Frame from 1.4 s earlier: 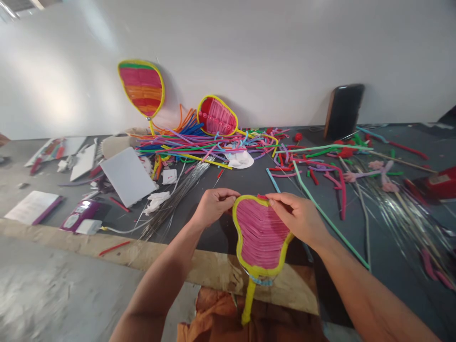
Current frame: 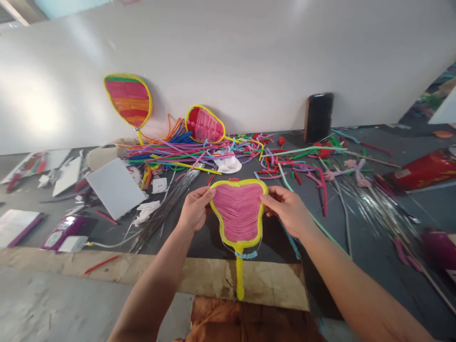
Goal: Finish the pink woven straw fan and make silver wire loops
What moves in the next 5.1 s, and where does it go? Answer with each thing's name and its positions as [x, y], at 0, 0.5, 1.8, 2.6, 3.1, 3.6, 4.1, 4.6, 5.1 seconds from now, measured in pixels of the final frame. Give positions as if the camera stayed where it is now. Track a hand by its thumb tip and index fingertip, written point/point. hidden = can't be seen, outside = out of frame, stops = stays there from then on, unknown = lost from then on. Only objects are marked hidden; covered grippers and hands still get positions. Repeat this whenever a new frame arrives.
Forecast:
pink woven fan with yellow rim and handle: [239, 215] [248, 201] [247, 190] [247, 189] [246, 189] [248, 184] [240, 179] [237, 177] [235, 177]
silver wire loop with light blue wrap: [247, 255] [246, 240] [247, 226] [247, 224] [247, 226] [246, 220] [243, 215] [242, 212] [242, 211]
left hand: [216, 190]/[219, 193] [234, 210]/[235, 197] [235, 211]/[239, 206] [234, 210]/[236, 204] [235, 217]/[238, 207] [242, 215]/[241, 208] [238, 210]/[238, 202] [239, 207]/[235, 200] [240, 206]/[235, 200]
right hand: [261, 196]/[261, 196] [271, 189]/[273, 188] [261, 197]/[262, 199] [261, 196]/[261, 197] [262, 196]/[260, 196] [263, 193]/[262, 195] [253, 206]/[251, 205] [249, 208]/[249, 208] [247, 207]/[250, 215]

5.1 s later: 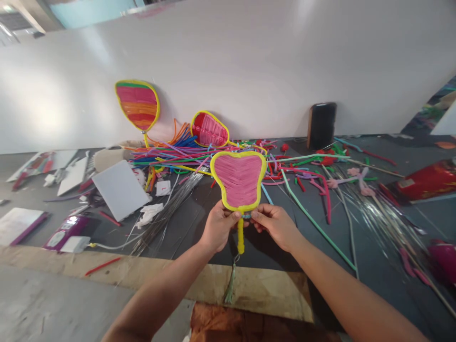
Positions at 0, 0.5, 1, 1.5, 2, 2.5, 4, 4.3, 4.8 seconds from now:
pink woven fan with yellow rim and handle: [239, 181] [243, 183] [248, 186] [251, 188] [256, 192] [259, 195] [269, 207] stops
silver wire loop with light blue wrap: [246, 216] [249, 218] [251, 222] [252, 224] [251, 229] [252, 232] [245, 240] [244, 241] [241, 235]
left hand: [244, 210]/[239, 204] [247, 214]/[241, 207] [247, 218]/[243, 209] [248, 220]/[245, 210] [248, 224]/[245, 214] [249, 226]/[247, 216] [248, 224]/[252, 220] [243, 216]/[239, 216] [240, 209]/[235, 217]
right hand: [251, 212]/[253, 220] [264, 199]/[260, 203] [266, 199]/[264, 202] [271, 196]/[268, 202] [292, 182]/[285, 185] [297, 182]/[289, 175] [288, 189]/[282, 182] stops

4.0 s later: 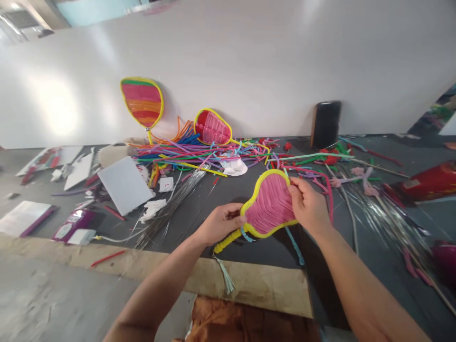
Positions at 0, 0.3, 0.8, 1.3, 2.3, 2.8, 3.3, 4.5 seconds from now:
silver wire loop with light blue wrap: [247, 236] [245, 236] [243, 230] [246, 231] [247, 229] [248, 225] [247, 225] [243, 235]
left hand: [250, 219]/[254, 216] [245, 212]/[241, 212] [242, 205]/[237, 213] [245, 231]/[240, 205] [247, 226]/[246, 231] [248, 225]/[241, 196] [247, 220]/[245, 196] [236, 212]/[237, 213]

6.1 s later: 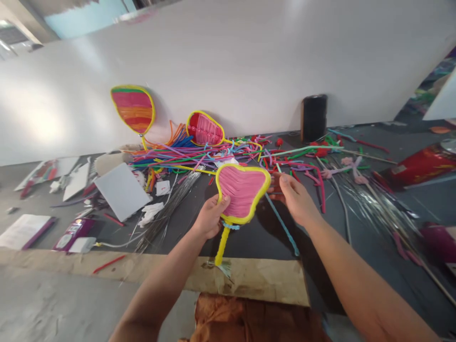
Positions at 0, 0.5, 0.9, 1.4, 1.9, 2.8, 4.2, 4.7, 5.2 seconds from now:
pink woven fan with yellow rim and handle: [240, 193] [227, 187] [228, 188] [228, 187] [236, 189] [246, 195] [235, 240] [233, 237] [232, 236]
silver wire loop with light blue wrap: [232, 226] [232, 218] [230, 218] [235, 219] [237, 224] [244, 232] [245, 282] [243, 277] [242, 276]
left hand: [233, 198]/[237, 197] [223, 191]/[225, 193] [224, 192]/[226, 196] [223, 193]/[225, 193] [230, 198]/[231, 198] [236, 204]/[240, 200] [227, 210]/[234, 208] [225, 206]/[229, 205] [224, 206]/[229, 204]
right hand: [280, 177]/[271, 176] [234, 219]/[239, 223] [234, 218]/[236, 222] [246, 202]/[249, 209] [256, 194]/[256, 201] [269, 184]/[263, 189] [250, 202]/[246, 205] [246, 232]/[248, 238] [247, 237]/[253, 241]

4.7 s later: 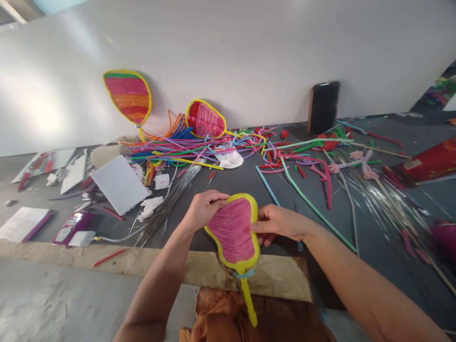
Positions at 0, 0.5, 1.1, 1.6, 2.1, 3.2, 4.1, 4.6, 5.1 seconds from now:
pink woven fan with yellow rim and handle: [234, 233] [233, 232] [232, 231] [236, 226] [235, 227] [235, 227] [234, 222] stops
silver wire loop with light blue wrap: [245, 275] [243, 273] [243, 273] [247, 256] [245, 255] [245, 256] [243, 251] stops
left hand: [226, 201]/[230, 200] [225, 201]/[231, 199] [232, 197]/[235, 185] [258, 206]/[264, 211] [257, 204]/[257, 211] [258, 205]/[257, 211] [257, 195]/[261, 205] [256, 207]/[256, 210] [256, 207]/[256, 210]
right hand: [249, 229]/[250, 235] [250, 234]/[255, 237] [247, 239]/[258, 246] [253, 225]/[255, 236] [256, 221]/[258, 231] [258, 220]/[259, 228] [254, 225]/[257, 233] [253, 228]/[252, 236] [253, 233]/[254, 240]

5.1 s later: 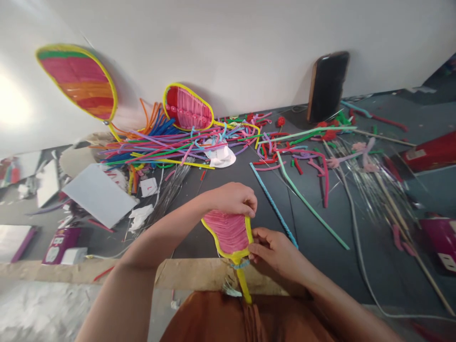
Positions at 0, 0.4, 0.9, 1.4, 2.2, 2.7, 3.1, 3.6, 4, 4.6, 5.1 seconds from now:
pink woven fan with yellow rim and handle: [230, 233] [231, 233] [260, 197] [251, 194] [235, 198] [247, 191] [298, 156] [184, 143] [175, 176] stops
silver wire loop with light blue wrap: [242, 265] [241, 266] [256, 242] [249, 247] [237, 242] [246, 244] [236, 237] [229, 237] [228, 217] [249, 201] [244, 204]
left hand: [251, 215]/[252, 218] [253, 216]/[253, 217] [217, 216]/[211, 210] [243, 252]/[241, 236] [235, 239]/[235, 230] [234, 241]/[234, 236] [227, 236]/[227, 234] [225, 237]/[219, 234] [220, 218]/[217, 215] [241, 204]/[242, 200] [238, 200]/[239, 204]
right hand: [250, 244]/[251, 250] [249, 246]/[250, 248] [272, 228]/[268, 223] [261, 232]/[259, 224] [248, 237]/[244, 234] [256, 206]/[262, 202] [303, 189]/[313, 192] [177, 163]/[191, 167] [254, 178]/[257, 173] [258, 199]/[259, 200] [251, 204]/[251, 205]

